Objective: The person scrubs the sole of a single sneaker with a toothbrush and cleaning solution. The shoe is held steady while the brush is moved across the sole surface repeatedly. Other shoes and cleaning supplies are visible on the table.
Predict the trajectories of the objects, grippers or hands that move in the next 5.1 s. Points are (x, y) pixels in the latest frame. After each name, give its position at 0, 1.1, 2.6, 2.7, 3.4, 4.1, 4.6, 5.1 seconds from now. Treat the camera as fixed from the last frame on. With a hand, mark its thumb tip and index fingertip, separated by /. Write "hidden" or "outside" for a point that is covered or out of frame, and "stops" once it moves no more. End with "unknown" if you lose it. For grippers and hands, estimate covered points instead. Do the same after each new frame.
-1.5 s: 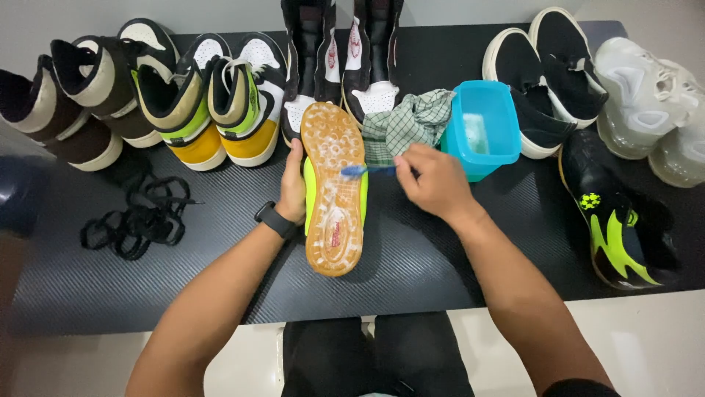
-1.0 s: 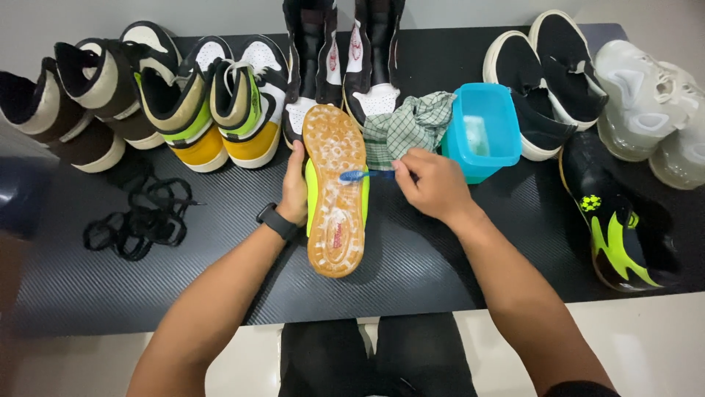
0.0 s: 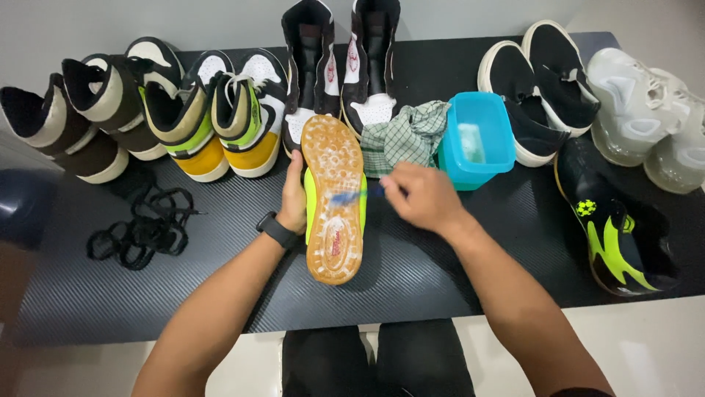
neon green sneaker with gum sole: (334, 198) (333, 197) (328, 187) (327, 183) (326, 177) (339, 183) stops
blue toothbrush: (366, 194) (362, 184) (362, 169) (360, 168) (362, 164) (357, 153) (364, 146) (364, 138)
left hand: (298, 151)/(328, 149) (296, 148)/(324, 142) (297, 150)/(322, 147) (300, 150)/(324, 146) (292, 144)/(326, 141) (310, 146)/(334, 149) stops
right hand: (385, 182)/(396, 195) (381, 178)/(393, 188) (389, 176)/(372, 167) (387, 175)/(372, 166) (393, 172)/(377, 162) (397, 170)/(375, 157) (399, 169)/(376, 153) (402, 161)/(380, 146)

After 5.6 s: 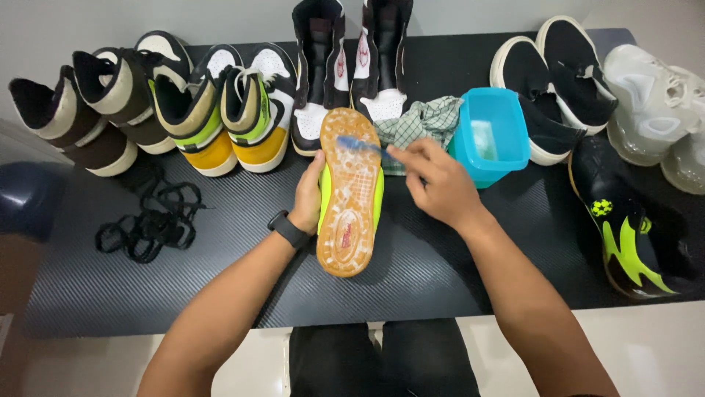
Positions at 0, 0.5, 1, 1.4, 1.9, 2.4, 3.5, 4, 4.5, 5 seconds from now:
neon green sneaker with gum sole: (350, 192) (348, 189) (356, 200) (360, 202) (360, 203) (361, 203) (353, 197) (339, 186) (343, 185) (345, 187)
blue toothbrush: (371, 149) (379, 138) (389, 133) (391, 126) (381, 136) (383, 135) (373, 149) (373, 149) (373, 155) (392, 142)
left hand: (325, 150)/(346, 157) (321, 155)/(351, 154) (335, 157)/(357, 169) (341, 158)/(362, 170) (339, 159)/(360, 172) (341, 158)/(360, 173) (327, 150)/(350, 161) (313, 152)/(341, 153) stops
right hand: (413, 169)/(389, 153) (413, 161)/(394, 145) (419, 160)/(404, 142) (421, 158)/(405, 138) (417, 161)/(397, 143) (417, 163)/(399, 147) (413, 170)/(389, 158) (412, 168)/(393, 157) (403, 170)/(388, 158) (416, 163)/(412, 146)

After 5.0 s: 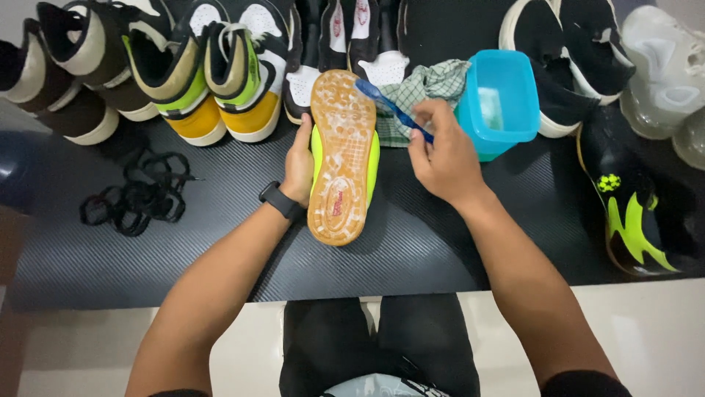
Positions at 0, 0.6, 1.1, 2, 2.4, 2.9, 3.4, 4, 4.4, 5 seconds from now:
blue toothbrush: (393, 108) (388, 124) (373, 150) (358, 176) (365, 208) (374, 202) (381, 182) (388, 152) (375, 161) (377, 161)
right hand: (418, 132)/(415, 113) (416, 140)/(405, 130) (398, 144)/(398, 152) (383, 168)/(386, 172) (378, 181)/(399, 190) (381, 166)/(405, 180) (397, 149)/(409, 164) (409, 132)/(418, 153) (397, 141)/(409, 158) (398, 139)/(414, 158)

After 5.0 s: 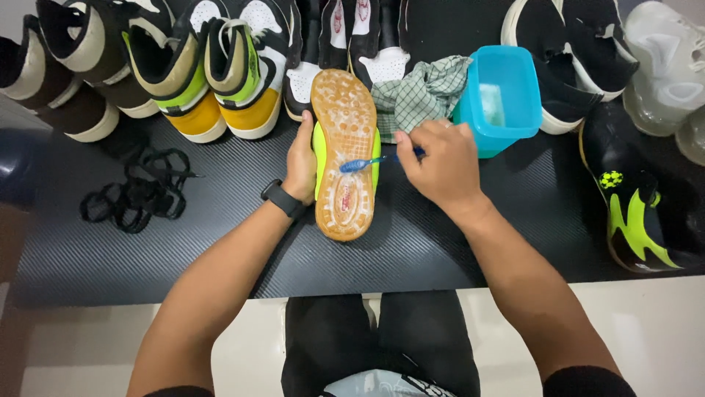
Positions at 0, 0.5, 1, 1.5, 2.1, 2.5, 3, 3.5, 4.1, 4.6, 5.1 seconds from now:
neon green sneaker with gum sole: (345, 156) (339, 158) (342, 157) (343, 155) (343, 159) (345, 154) (344, 158) (347, 156) (346, 157) (350, 163) (354, 169)
blue toothbrush: (378, 160) (377, 164) (371, 154) (371, 133) (368, 114) (373, 108) (375, 109) (376, 108) (367, 120) (382, 104) (387, 99)
left hand: (311, 110)/(333, 119) (309, 113)/(332, 119) (311, 115)/(336, 117) (304, 116)/(332, 120) (310, 114)/(334, 119) (316, 111)/(339, 121) (318, 106)/(342, 116) (318, 109)/(343, 119) (314, 107)/(339, 118) (320, 116)/(343, 127) (328, 118)/(350, 131)
right hand: (399, 137)/(415, 156) (396, 139)/(412, 160) (383, 147)/(404, 155) (389, 139)/(395, 133) (408, 140)/(385, 121) (409, 136)/(390, 117) (408, 136)/(392, 118) (407, 137)/(390, 120) (406, 141)/(384, 128) (415, 133)/(396, 115) (420, 128)/(403, 111)

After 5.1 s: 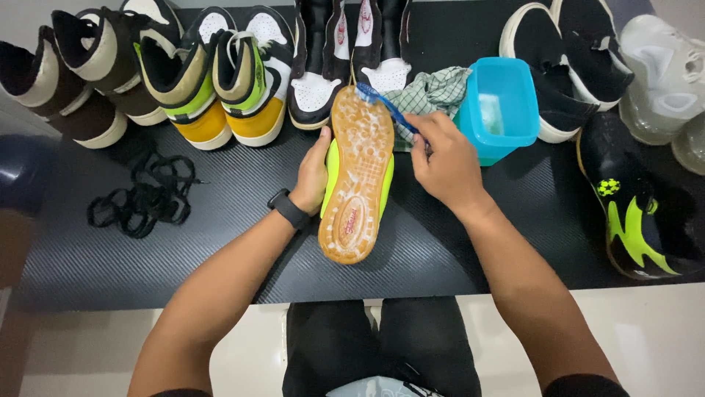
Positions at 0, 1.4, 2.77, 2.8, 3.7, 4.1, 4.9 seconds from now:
neon green sneaker with gum sole: (357, 174) (363, 178) (351, 161) (353, 161) (350, 162) (342, 160) (348, 163)
blue toothbrush: (389, 107) (386, 110) (376, 132) (375, 133) (359, 203) (381, 188) (390, 152)
left hand: (331, 125)/(353, 138) (343, 127)/(362, 152) (316, 119)/(343, 133) stops
right hand: (421, 136)/(405, 118) (416, 137)/(401, 121) (402, 146)/(393, 137) (404, 144)/(394, 137) (379, 195)/(383, 188) (398, 157)/(417, 177) (405, 136)/(422, 161)

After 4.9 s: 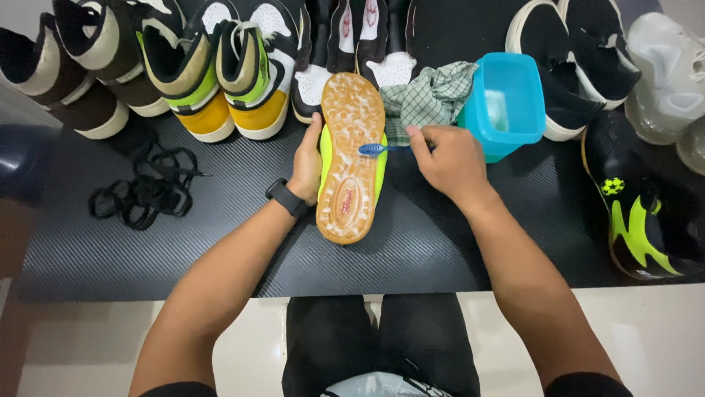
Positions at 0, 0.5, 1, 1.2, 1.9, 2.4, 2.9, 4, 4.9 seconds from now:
neon green sneaker with gum sole: (351, 158) (347, 157) (348, 162) (345, 162) (333, 155) (333, 154) (346, 160) (364, 173) (365, 175)
blue toothbrush: (394, 147) (384, 114) (396, 100) (398, 97) (387, 110) (379, 121) (390, 109) (398, 94) (391, 96)
left hand: (321, 116)/(345, 124) (318, 115)/(344, 119) (320, 117)/(352, 117) (322, 122)/(347, 119) (310, 114)/(339, 113) (307, 115)/(340, 115) (316, 120)/(346, 120) (340, 122)/(364, 136) (346, 119)/(362, 150)
right hand: (410, 131)/(426, 157) (406, 140)/(398, 122) (420, 128)/(408, 111) (421, 127)/(411, 110) (417, 134)/(402, 118) (411, 139)/(395, 125) (418, 138)/(401, 111) (426, 127)/(414, 111) (428, 125)/(410, 109)

